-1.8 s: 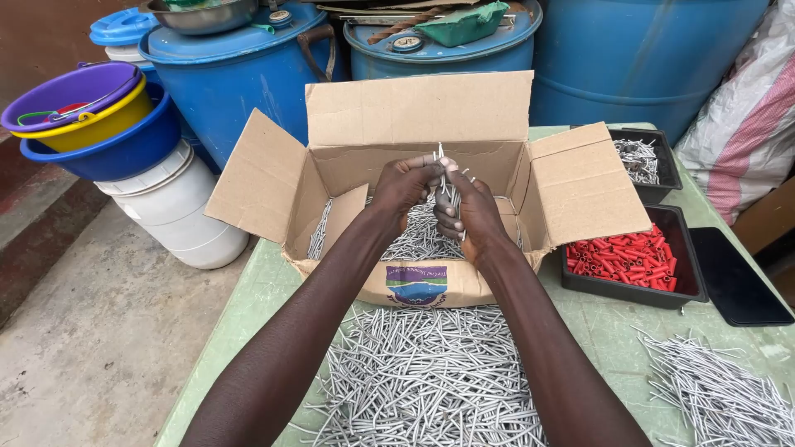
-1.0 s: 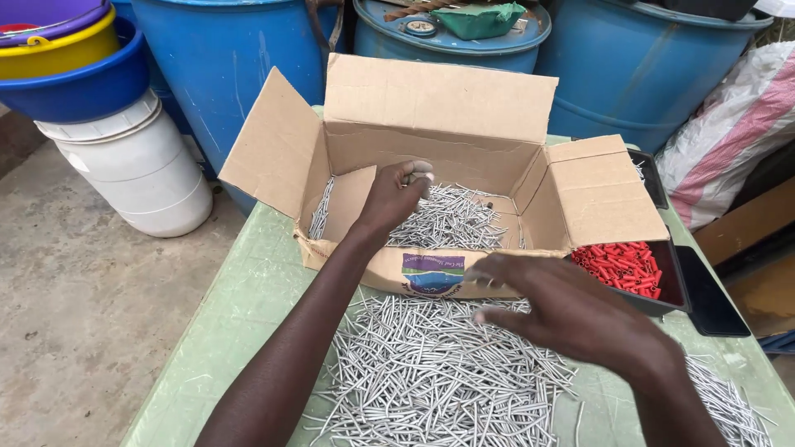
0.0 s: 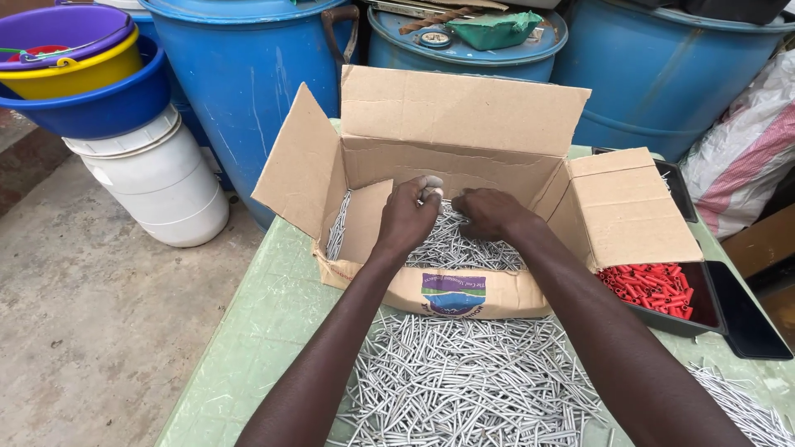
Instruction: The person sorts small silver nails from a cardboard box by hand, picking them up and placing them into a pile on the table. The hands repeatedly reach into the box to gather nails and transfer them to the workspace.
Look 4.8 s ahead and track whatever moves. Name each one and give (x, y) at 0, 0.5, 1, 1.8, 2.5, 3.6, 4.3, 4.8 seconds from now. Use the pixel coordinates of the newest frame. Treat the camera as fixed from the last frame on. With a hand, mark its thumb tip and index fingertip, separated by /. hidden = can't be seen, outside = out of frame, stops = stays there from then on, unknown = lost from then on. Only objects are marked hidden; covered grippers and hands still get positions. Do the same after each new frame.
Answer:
bunch of silver nails: hidden (466, 217) (465, 213) (486, 198) (497, 193) (489, 200) (498, 248) hidden
left hand: (439, 198)/(443, 187) (454, 211)/(462, 198) (454, 198)/(455, 188) (458, 207)/(455, 224) (436, 188)/(437, 196) (463, 208)/(467, 196) (448, 206)/(458, 197) (446, 206)/(461, 206)
right hand: (467, 231)/(458, 217) (474, 234)/(461, 227) (462, 216)/(452, 212) (484, 192)/(472, 191) (503, 183)/(498, 179) (501, 190)/(481, 185) (484, 246)/(470, 260) (521, 343)/(491, 312)

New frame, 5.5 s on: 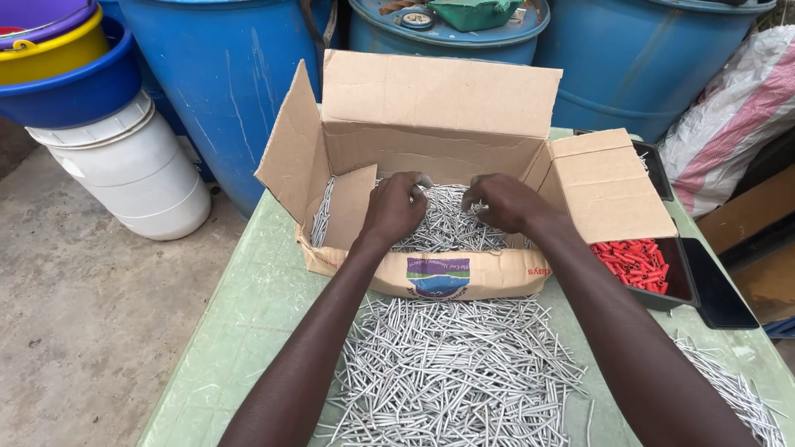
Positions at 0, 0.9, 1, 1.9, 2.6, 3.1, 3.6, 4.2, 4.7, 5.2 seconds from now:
bunch of silver nails: hidden hidden hidden hidden (468, 177) (466, 187) (490, 185) (468, 192) (481, 200) (472, 205)
left hand: (421, 195)/(429, 187) (454, 224)/(463, 215) (448, 202)/(452, 195) (425, 181)/(431, 178) (429, 176)/(434, 170) (445, 176)/(447, 173) (425, 228)/(433, 225) (439, 184)/(441, 178) (406, 240)/(415, 222) (397, 233)/(405, 222)
right hand: (475, 215)/(464, 202) (482, 184)/(483, 178) (477, 184)/(478, 178) (474, 208)/(465, 197) (467, 173)/(455, 170) (446, 188)/(447, 202) (482, 171)/(472, 179) (445, 195)/(444, 197) (470, 173)/(465, 186) (453, 184)/(453, 195)

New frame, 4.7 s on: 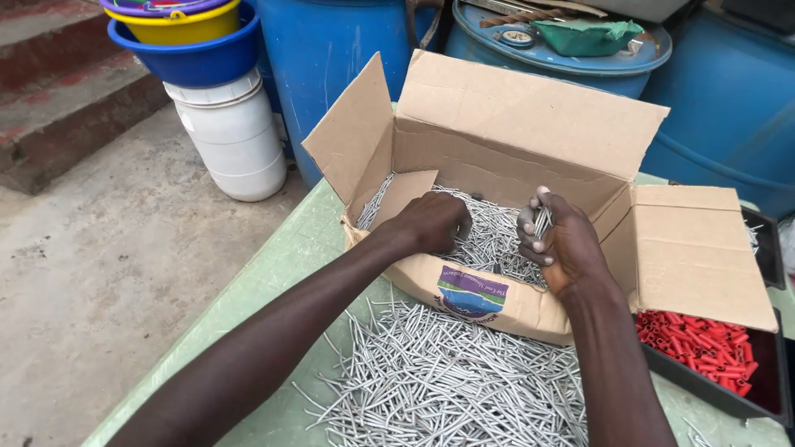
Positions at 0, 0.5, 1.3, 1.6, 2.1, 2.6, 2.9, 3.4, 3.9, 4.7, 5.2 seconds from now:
bunch of silver nails: (542, 222) (530, 225) (548, 213) (551, 212) (570, 204) (538, 207) (542, 210) (545, 217) (546, 212) (551, 198) (552, 211)
left hand: (453, 248)/(467, 232) (447, 239)/(457, 231) (507, 216)/(503, 208) (507, 218)/(506, 210) (508, 207)/(507, 203) (501, 211)/(504, 207) (502, 217)/(507, 212) (507, 213)/(511, 220) (462, 243)/(470, 237) (510, 202)/(517, 197) (440, 229)/(437, 213)
right hand: (536, 191)/(528, 203) (515, 199)/(512, 210) (519, 202)/(511, 208) (514, 203)/(514, 203) (544, 185)/(537, 190) (512, 194)/(502, 197) (507, 192)/(506, 201) (555, 182)/(530, 195) (550, 183)/(531, 195) (526, 182)/(519, 194) (554, 178)/(532, 197)

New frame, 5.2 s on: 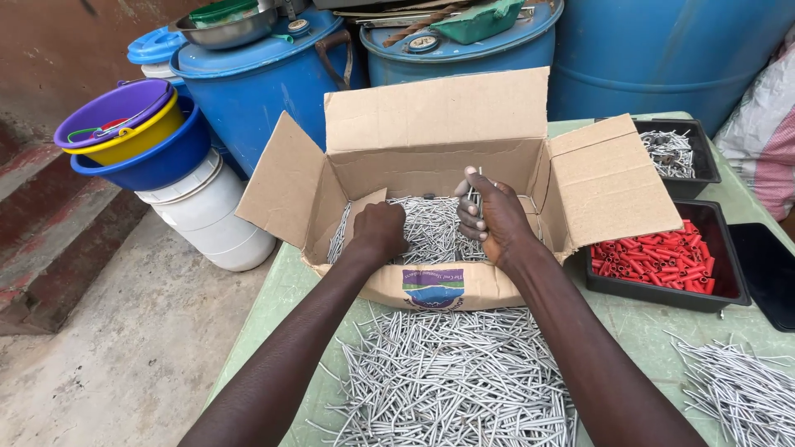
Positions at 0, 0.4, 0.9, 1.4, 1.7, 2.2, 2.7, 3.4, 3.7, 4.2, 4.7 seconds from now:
left hand: (404, 241)/(397, 227) (414, 229)/(418, 227) (431, 207)/(440, 204) (435, 209)/(445, 204) (441, 220)/(450, 209) (432, 206)/(443, 207) (406, 212)/(412, 206) (412, 227)/(419, 223) (411, 230)/(417, 225) (389, 211)/(400, 207) (380, 196)/(391, 181)
right hand: (467, 169)/(455, 191) (470, 173)/(457, 190) (458, 195)/(446, 191) (448, 188)/(444, 192) (436, 192)/(438, 198) (468, 176)/(457, 188) (452, 183)/(450, 207) (456, 231)/(454, 221) (423, 239)/(424, 223) (415, 247)/(431, 240) (432, 270)/(422, 231)

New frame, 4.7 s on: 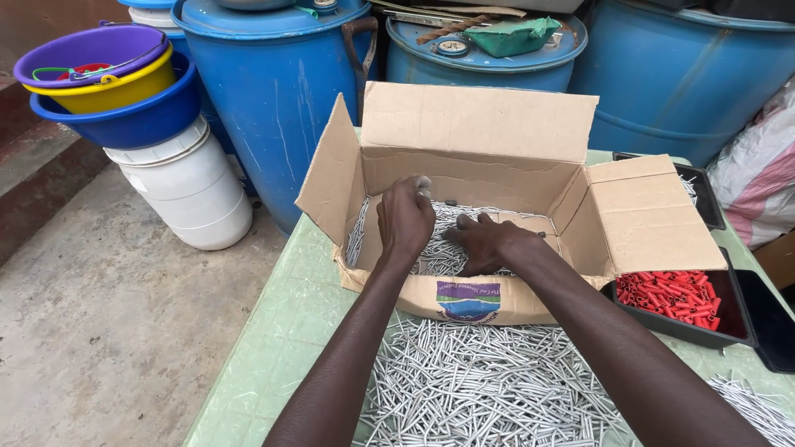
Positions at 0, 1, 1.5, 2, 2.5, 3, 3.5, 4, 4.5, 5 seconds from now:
left hand: (419, 197)/(428, 183) (404, 188)/(404, 165) (393, 228)/(395, 205) (372, 213)/(378, 211) (373, 215)/(378, 209) (380, 219)/(383, 209) (437, 219)/(438, 186) (480, 216)/(489, 191) (488, 218)/(498, 206) (488, 216)/(503, 222)
right hand: (460, 279)/(447, 238) (460, 263)/(450, 235) (513, 221)/(516, 194) (389, 266)/(375, 210) (397, 256)/(385, 232) (482, 232)/(461, 221) (534, 242)/(520, 217) (530, 239)/(509, 211) (510, 201)/(502, 207) (498, 193)/(488, 189)

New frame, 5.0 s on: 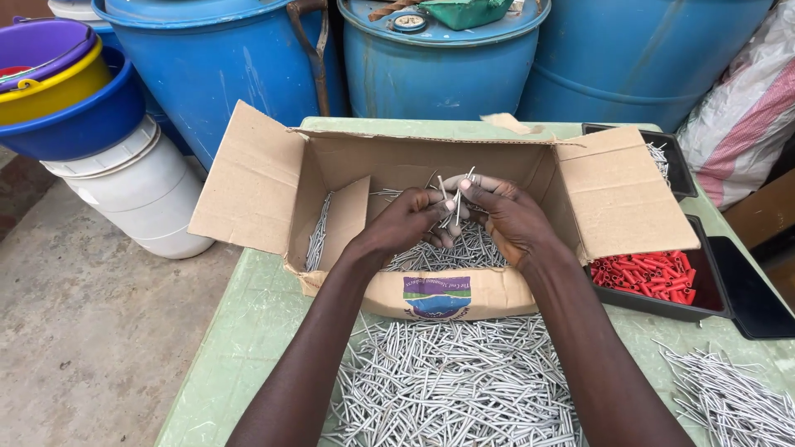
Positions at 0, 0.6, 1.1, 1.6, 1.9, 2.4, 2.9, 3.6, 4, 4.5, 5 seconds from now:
small bunch of silver nails: (453, 197) (443, 198) (439, 198) (440, 193) (442, 201) (454, 194) (460, 219) hidden hidden hidden hidden
few silver nails: hidden hidden hidden (520, 177) (483, 177) (528, 182) (509, 188) (508, 185) (516, 181) (505, 191) (495, 191)
left hand: (447, 210)/(465, 214) (443, 205)/(453, 212) (440, 206)/(450, 215) (437, 202)/(447, 212) (444, 204)/(451, 215) (447, 205)/(457, 206) (449, 228)/(462, 216) (470, 227)/(463, 223) (465, 227)/(458, 216) (446, 221)/(451, 217) (438, 210)/(443, 209)
right hand: (454, 184)/(444, 180) (455, 187)/(440, 191) (459, 182)/(449, 183) (536, 162)/(526, 164) (461, 182)/(459, 185) (528, 159)/(520, 170) (507, 165)/(498, 170) (494, 189)/(491, 210) (501, 185)/(499, 203) (493, 202)/(489, 196) (488, 200)/(490, 183)

